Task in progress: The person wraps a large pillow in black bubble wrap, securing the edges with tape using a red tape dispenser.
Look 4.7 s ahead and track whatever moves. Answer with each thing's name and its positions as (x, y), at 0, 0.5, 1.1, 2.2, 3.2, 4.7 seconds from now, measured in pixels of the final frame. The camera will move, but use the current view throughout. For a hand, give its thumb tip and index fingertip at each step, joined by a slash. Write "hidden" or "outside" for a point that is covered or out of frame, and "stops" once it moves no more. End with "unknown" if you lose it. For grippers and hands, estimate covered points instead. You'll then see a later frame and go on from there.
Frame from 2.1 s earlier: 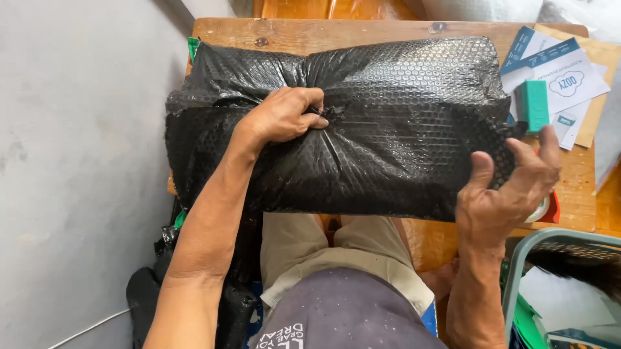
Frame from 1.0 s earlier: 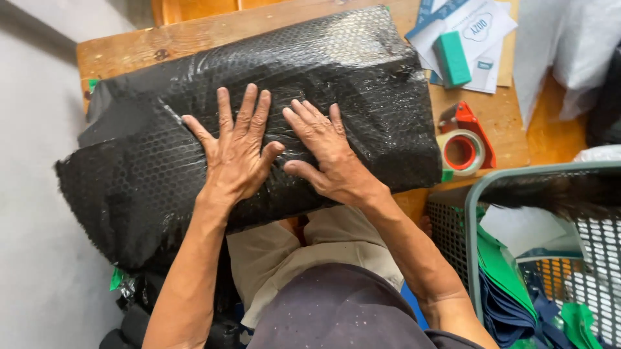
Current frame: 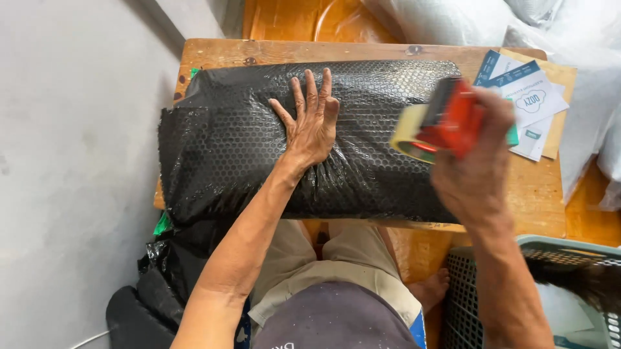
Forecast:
red tape dispenser: (439, 121) (342, 131) (329, 133) (309, 137) (299, 137) (290, 139)
strip of clear tape: hidden hidden hidden (260, 123) (252, 124) (246, 126)
left hand: (336, 102)/(327, 69) (263, 98)/(291, 100) (304, 115)/(289, 98) (244, 107)/(229, 92) (233, 109)/(219, 92) (223, 110)/(210, 90)
right hand: (454, 142)/(472, 97) (369, 136)/(349, 102) (369, 137)/(340, 108) (339, 130)/(317, 109) (323, 134)/(309, 110) (325, 132)/(302, 113)

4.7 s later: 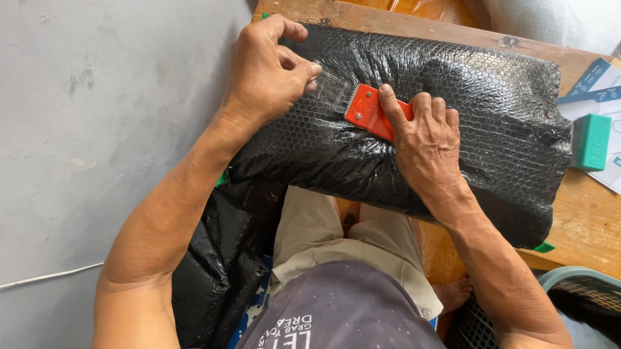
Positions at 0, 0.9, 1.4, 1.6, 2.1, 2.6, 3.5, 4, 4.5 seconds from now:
pillow in black bubble wrap: (398, 126) (398, 126) (395, 124) (403, 121) (404, 125) (403, 127) (388, 125) (388, 122) (386, 120)
red tape dispenser: (378, 112) (389, 104) (566, 132) outside (594, 215) stops
strip of clear tape: (332, 88) (332, 44) (333, 20) (344, 15) (374, 0) (389, 9) (439, 100) (423, 97) (416, 99)
left hand: (314, 67)/(306, 42) (378, 51)/outside (411, 103)/(359, 49) (413, 87)/(373, 35) (401, 77)/(352, 19) (388, 73)/(344, 16) (413, 101)/(409, 88) (413, 95)/(409, 87) (410, 92)/(407, 89)
right hand: (404, 113)/(388, 87) (410, 106)/(401, 75) (562, 154)/(606, 101) (614, 203)/outside (597, 184)/outside (408, 26)/(396, 38) (472, 78)/(474, 85) (439, 77)/(442, 84) (429, 78)/(431, 79)

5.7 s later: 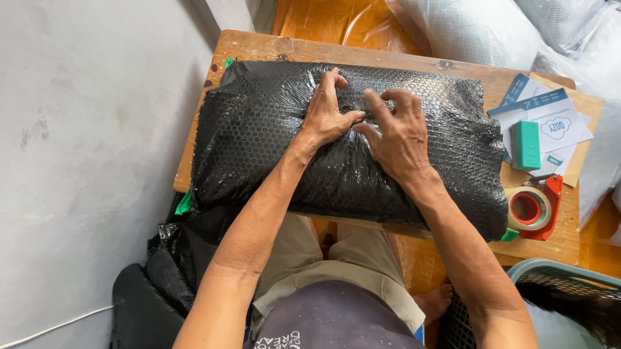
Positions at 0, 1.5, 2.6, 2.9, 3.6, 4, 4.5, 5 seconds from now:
red tape dispenser: (534, 206) (534, 206) (534, 206) (535, 198) (531, 207) (579, 226) (438, 239) (415, 247)
left hand: (364, 116)/(345, 86) (363, 97)/(342, 83) (349, 83)/(346, 84) (392, 143)/(397, 107) (404, 143)/(395, 89) (433, 176)/(446, 174) (405, 214)/(413, 199) (381, 225)/(384, 205)
right hand: (355, 122)/(368, 88) (359, 114)/(399, 62) (424, 114)/(448, 80) (559, 181)/(579, 174) (538, 218)/(554, 204) (600, 250)/outside (467, 250)/(448, 230) (450, 260)/(429, 232)

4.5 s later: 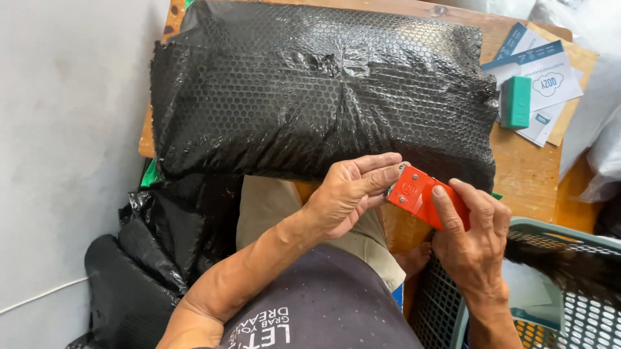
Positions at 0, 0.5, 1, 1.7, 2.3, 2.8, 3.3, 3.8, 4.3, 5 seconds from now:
red tape dispenser: (427, 199) (405, 207) (395, 211) (398, 212) (399, 215) (391, 214) (390, 209) (368, 180) (470, 78) (532, 161)
strip of clear tape: hidden hidden hidden hidden (333, 192) (333, 191) (333, 185) hidden hidden (450, 143)
left hand: (394, 173)/(403, 158) (368, 185)/(371, 165) (351, 181)/(356, 169) (356, 193)/(356, 177) (314, 177)/(305, 155) (314, 176)/(303, 147) (318, 170)/(309, 137) (381, 177)/(390, 156) outside/(605, 99) (430, 135)/(420, 103)
right hand: (456, 209)/(438, 189) (436, 220)/(418, 192) (427, 222)/(411, 196) (424, 220)/(401, 200) (414, 220)/(394, 207) (408, 225)/(383, 208) (411, 219)/(385, 202) (411, 203)/(400, 203) (512, 108)/(536, 79) (538, 177)/(552, 147)

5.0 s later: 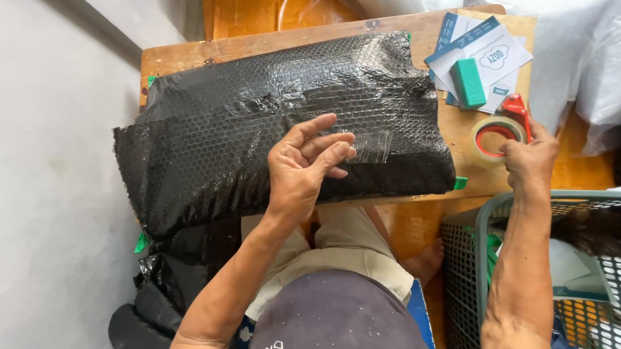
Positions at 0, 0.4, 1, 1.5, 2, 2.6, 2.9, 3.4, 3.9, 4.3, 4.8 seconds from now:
red tape dispenser: (503, 133) (501, 145) (511, 147) stops
strip of clear tape: (369, 146) (385, 144) (470, 136) (522, 137) (518, 60) (449, 63) (439, 68) (435, 65) (437, 64) (443, 63) (451, 60)
left hand: (344, 145)/(335, 118) (340, 160)/(334, 133) (416, 182)/(407, 141) (475, 213)/(456, 158) (416, 127)/(416, 113) (419, 124)/(411, 65) (419, 125)/(412, 66) (423, 121)/(428, 72) (408, 64)/(420, 36) (420, 74)/(425, 44) (413, 65)/(438, 45)
right hand: (506, 148)/(510, 115) (504, 127)/(546, 117) (459, 153)/(449, 154) (489, 139)/(484, 140) (494, 92)/(496, 85) (445, 83)/(433, 81) (432, 85)/(425, 81) (415, 89)/(419, 76) (411, 92)/(420, 79) (411, 93)/(422, 79) (416, 91)/(428, 80)

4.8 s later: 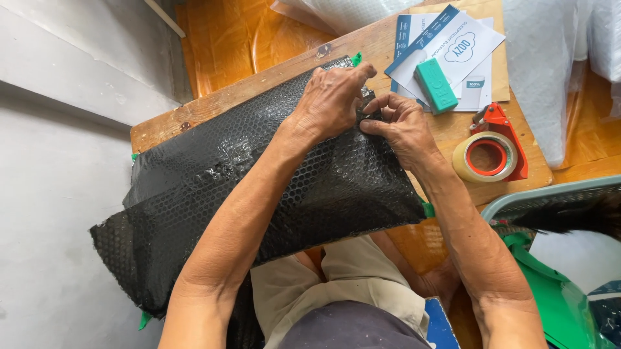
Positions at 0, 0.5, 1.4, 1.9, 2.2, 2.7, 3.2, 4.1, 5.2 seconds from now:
pillow in black bubble wrap: (262, 177) (264, 176) (265, 181) (261, 185) (259, 183) (257, 183) (259, 183) (260, 185) (261, 192)
strip of clear tape: (361, 107) (355, 102) (344, 95) (336, 103) (346, 116) (346, 116) (346, 116) (346, 116) hidden
left hand: (352, 97)/(372, 72) (362, 99)/(374, 83) (336, 99)/(330, 71) (339, 133)/(330, 101) (340, 134)/(332, 103) (337, 135)/(344, 106) (338, 131)/(337, 100) (350, 131)/(331, 94) (236, 149)/(196, 121)
right hand: (360, 125)/(369, 112) (361, 126)/(370, 112) (343, 105)/(363, 80) (343, 92)/(357, 82) (360, 105)/(369, 91) (357, 124)/(367, 100) (350, 143)/(370, 98) (365, 112)/(369, 104) (292, 175)/(304, 134)

